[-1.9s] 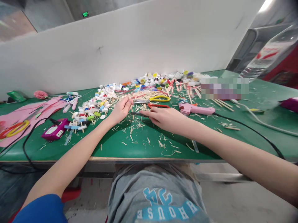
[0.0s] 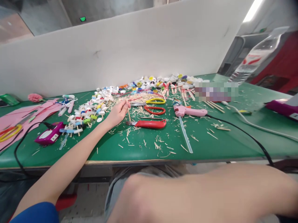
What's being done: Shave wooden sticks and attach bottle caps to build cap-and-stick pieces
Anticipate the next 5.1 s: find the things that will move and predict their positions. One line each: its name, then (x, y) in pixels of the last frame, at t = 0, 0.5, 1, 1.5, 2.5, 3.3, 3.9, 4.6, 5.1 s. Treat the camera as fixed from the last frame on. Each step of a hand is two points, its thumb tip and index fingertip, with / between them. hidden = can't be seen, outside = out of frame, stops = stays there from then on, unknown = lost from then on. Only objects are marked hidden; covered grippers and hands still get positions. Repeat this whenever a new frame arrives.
red utility knife: (148, 124) (148, 124) (148, 124) (138, 119) stops

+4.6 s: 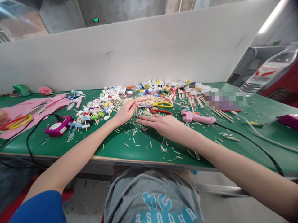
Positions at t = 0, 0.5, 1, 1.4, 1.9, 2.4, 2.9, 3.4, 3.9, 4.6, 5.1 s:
right hand: (160, 124)/(138, 121) (158, 124)/(139, 120) (158, 123)/(138, 121) (157, 125)/(137, 124) (152, 123)/(143, 117) (152, 123)/(142, 116) (151, 124)/(140, 119) stops

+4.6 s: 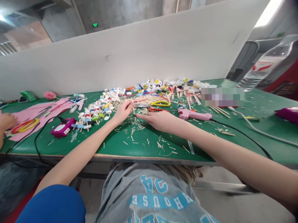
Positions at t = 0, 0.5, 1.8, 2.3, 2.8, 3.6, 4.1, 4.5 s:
right hand: (149, 120)/(136, 115) (149, 122)/(137, 116) (149, 121)/(138, 115) (147, 123)/(136, 119) (147, 120)/(136, 115) (148, 120)/(140, 113) (152, 120)/(143, 112) (151, 120)/(144, 114)

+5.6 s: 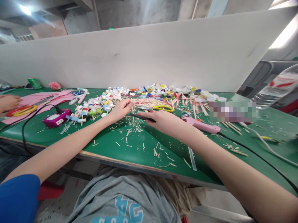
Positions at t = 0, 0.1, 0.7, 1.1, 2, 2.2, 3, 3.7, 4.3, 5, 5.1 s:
red utility knife: (145, 118) (146, 117) (148, 118) (147, 118) (149, 122) (146, 119) (146, 121) (150, 124) (147, 121) stops
right hand: (146, 120)/(137, 115) (147, 120)/(137, 115) (148, 121)/(139, 116) (147, 121)/(139, 117) (148, 125)/(140, 119) (149, 122)/(139, 115) (146, 125)/(136, 117) (150, 127)/(140, 121) (147, 125)/(138, 117) (149, 123)/(139, 115) (149, 123)/(138, 115)

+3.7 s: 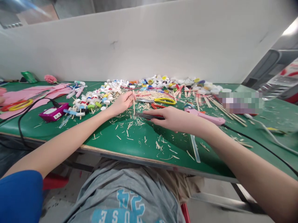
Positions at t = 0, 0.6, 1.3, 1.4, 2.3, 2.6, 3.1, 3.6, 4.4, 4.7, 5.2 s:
red utility knife: (152, 116) (149, 114) (148, 113) (148, 113) (151, 115) (147, 113) (149, 113) (154, 116) (149, 116) (148, 113) (146, 113)
right hand: (152, 120)/(142, 114) (149, 118)/(140, 110) (152, 116)/(140, 108) (151, 116)/(140, 108) (152, 118)/(141, 111) (151, 116)/(140, 109) (149, 117)/(139, 111) (153, 118)/(142, 112) (150, 120)/(139, 113) (152, 116)/(140, 108) (148, 115)/(138, 108)

